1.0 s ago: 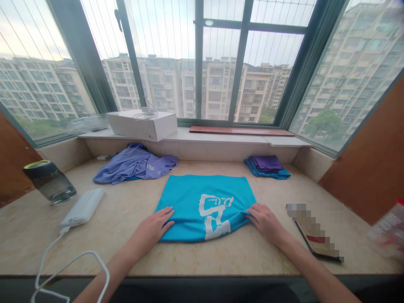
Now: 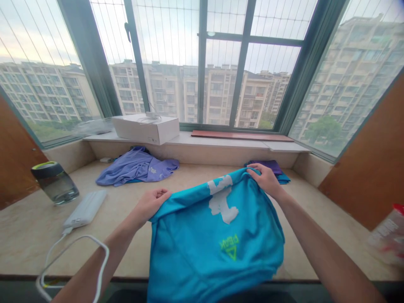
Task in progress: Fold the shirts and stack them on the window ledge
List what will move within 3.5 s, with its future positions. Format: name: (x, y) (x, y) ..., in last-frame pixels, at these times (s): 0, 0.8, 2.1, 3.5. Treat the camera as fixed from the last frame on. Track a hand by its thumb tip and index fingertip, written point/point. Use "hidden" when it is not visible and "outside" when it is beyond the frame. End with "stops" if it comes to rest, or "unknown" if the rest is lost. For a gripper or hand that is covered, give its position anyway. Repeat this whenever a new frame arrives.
turquoise T-shirt with white print: (216, 236) (213, 214) hidden (226, 213)
left hand: (174, 192)/(172, 199) (173, 216)/(180, 212) unknown
right hand: (248, 170)/(247, 168) (233, 205)/(225, 198) unknown

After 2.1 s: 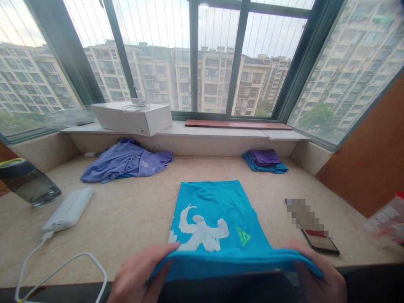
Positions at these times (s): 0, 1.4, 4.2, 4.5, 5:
turquoise T-shirt with white print: hidden (224, 207) (225, 239) (221, 228) (218, 226)

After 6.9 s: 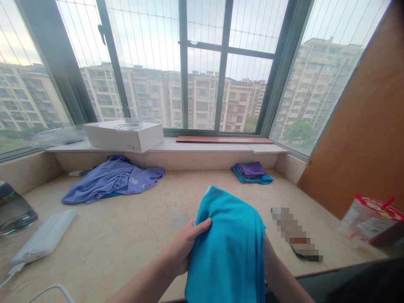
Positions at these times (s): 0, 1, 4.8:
turquoise T-shirt with white print: (229, 248) (231, 172) (232, 175)
lavender T-shirt with colorful print: (114, 180) (114, 180) (182, 248)
left hand: (213, 220)/(219, 220) (197, 207)/(200, 205) (175, 237)/(175, 246)
right hand: (249, 212)/(223, 218) (233, 170)/(230, 171) (204, 198)/(196, 210)

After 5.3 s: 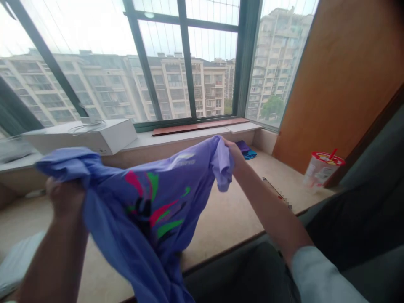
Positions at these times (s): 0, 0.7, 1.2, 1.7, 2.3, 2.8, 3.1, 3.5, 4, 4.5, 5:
lavender T-shirt with colorful print: (151, 210) (180, 209) (179, 210) (179, 207) (178, 217) (188, 221) (193, 224) (196, 222) (198, 221) (197, 224) (196, 225)
right hand: (219, 137)/(210, 143) (213, 254)/(205, 253) unknown

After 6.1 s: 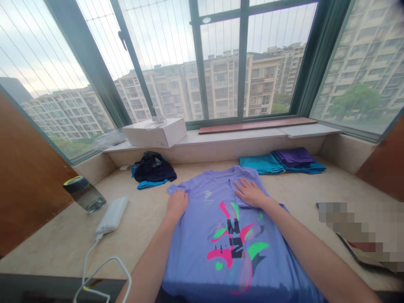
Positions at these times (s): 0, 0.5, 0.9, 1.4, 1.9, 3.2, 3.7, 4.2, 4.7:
lavender T-shirt with colorful print: (232, 234) (233, 233) (230, 233) (232, 229) (232, 227) (230, 227) (221, 220) (220, 237) (221, 242)
left hand: (188, 192)/(187, 196) (214, 191)/(217, 185) (209, 194)/(207, 185) (202, 181)/(201, 175) (208, 180)/(209, 171) (199, 168)/(197, 169) (197, 167)/(195, 169) (199, 208)/(199, 209) (192, 209)/(196, 207)
right hand: (235, 191)/(235, 182) (235, 191)/(235, 182) (234, 196)/(234, 185) (250, 181)/(249, 176) (246, 177)/(244, 166) (254, 165)/(251, 167) (256, 164)/(253, 163) (260, 213)/(255, 209) (265, 224)/(258, 219)

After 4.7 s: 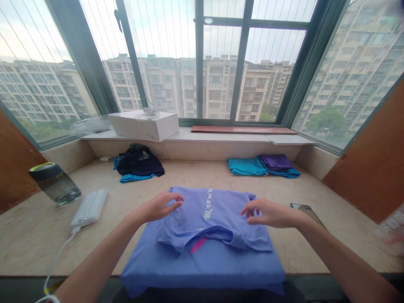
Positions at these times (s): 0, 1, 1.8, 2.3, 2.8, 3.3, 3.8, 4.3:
lavender T-shirt with colorful print: (205, 237) (204, 232) (210, 231) (208, 220) (209, 206) (210, 215) (210, 217) (210, 220)
left hand: (180, 204)/(183, 203) (184, 191)/(185, 182) (183, 181)/(185, 179) (179, 163)/(180, 162) (169, 188)/(175, 185) (159, 221)/(167, 221) (163, 239)/(169, 232) (177, 214)/(176, 203)
right hand: (248, 220)/(242, 215) (230, 203)/(226, 191) (242, 184)/(240, 180) (247, 169)/(245, 168) (250, 191)/(248, 190) (260, 227)/(255, 225) (254, 213)/(251, 205) (237, 198)/(237, 190)

